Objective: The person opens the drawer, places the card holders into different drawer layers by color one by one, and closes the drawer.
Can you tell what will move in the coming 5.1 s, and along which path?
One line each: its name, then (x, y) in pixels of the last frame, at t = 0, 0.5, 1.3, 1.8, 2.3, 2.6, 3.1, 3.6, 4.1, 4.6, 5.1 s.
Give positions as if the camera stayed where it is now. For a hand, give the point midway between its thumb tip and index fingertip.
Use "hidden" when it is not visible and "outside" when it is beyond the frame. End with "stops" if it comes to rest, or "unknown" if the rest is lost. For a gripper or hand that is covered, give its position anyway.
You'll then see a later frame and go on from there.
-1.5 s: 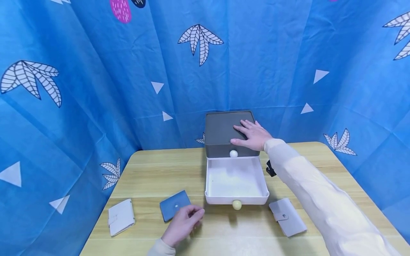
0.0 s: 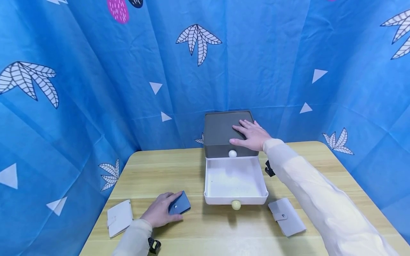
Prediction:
blue card holder: (178, 204) (179, 205) (180, 213) (180, 214) (181, 216) (181, 216) (184, 218) (179, 205) (173, 199) (174, 193) (182, 182)
left hand: (180, 205) (180, 205) (179, 206) (178, 214) (178, 218) (180, 217) (180, 217) (173, 204) (167, 195) (171, 192) (179, 181)

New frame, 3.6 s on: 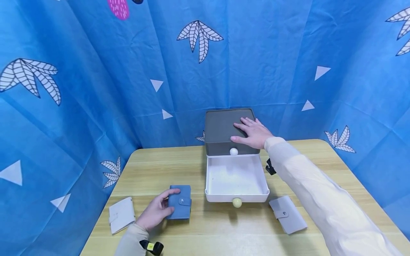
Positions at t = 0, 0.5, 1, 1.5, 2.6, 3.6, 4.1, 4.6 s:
blue card holder: (180, 202) (175, 196) (175, 190) (184, 179) (219, 170) (236, 172) (248, 174) (249, 171)
left hand: (174, 200) (169, 192) (172, 188) (180, 178) (216, 168) (233, 170) (245, 172) (245, 169)

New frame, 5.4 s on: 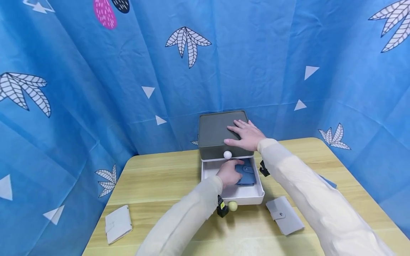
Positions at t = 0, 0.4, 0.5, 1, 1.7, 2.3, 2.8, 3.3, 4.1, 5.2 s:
left hand: (240, 170) (239, 171) (239, 171) (239, 171) (237, 174) (210, 150) (214, 135) (216, 134) stops

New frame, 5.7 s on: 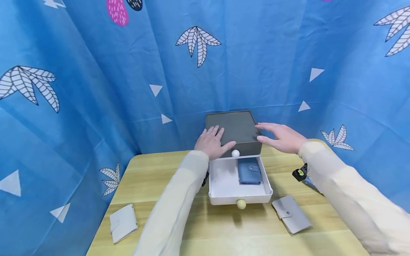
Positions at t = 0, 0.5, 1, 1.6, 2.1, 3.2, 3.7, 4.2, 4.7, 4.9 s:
blue card holder: (311, 184) (311, 184) (311, 184) (311, 184) (311, 184) (317, 182) (309, 180) (296, 178) stops
right hand: (255, 132) (281, 132) (312, 149) (333, 166) (331, 178) (313, 181) (303, 181) (289, 179) stops

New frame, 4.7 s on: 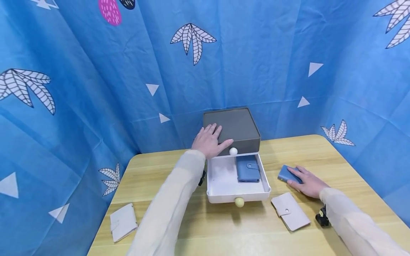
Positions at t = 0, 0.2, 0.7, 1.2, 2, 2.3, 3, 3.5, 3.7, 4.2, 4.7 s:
blue card holder: (291, 176) (291, 176) (291, 175) (292, 178) (294, 182) (295, 183) (298, 178) (297, 169) (296, 165) (290, 163) (287, 164)
right hand: (286, 175) (287, 175) (287, 175) (287, 175) (287, 179) (289, 181) (294, 177) (294, 168) (294, 164) (292, 163) (290, 165)

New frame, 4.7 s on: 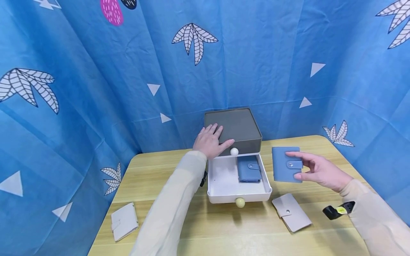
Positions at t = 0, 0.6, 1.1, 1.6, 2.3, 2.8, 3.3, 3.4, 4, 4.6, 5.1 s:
blue card holder: (287, 164) (272, 170) (259, 171) (246, 175) (227, 176) (222, 178) stops
right hand: (290, 165) (275, 170) (261, 171) (246, 174) (227, 173) (219, 175) (216, 176) (216, 177) (218, 178) stops

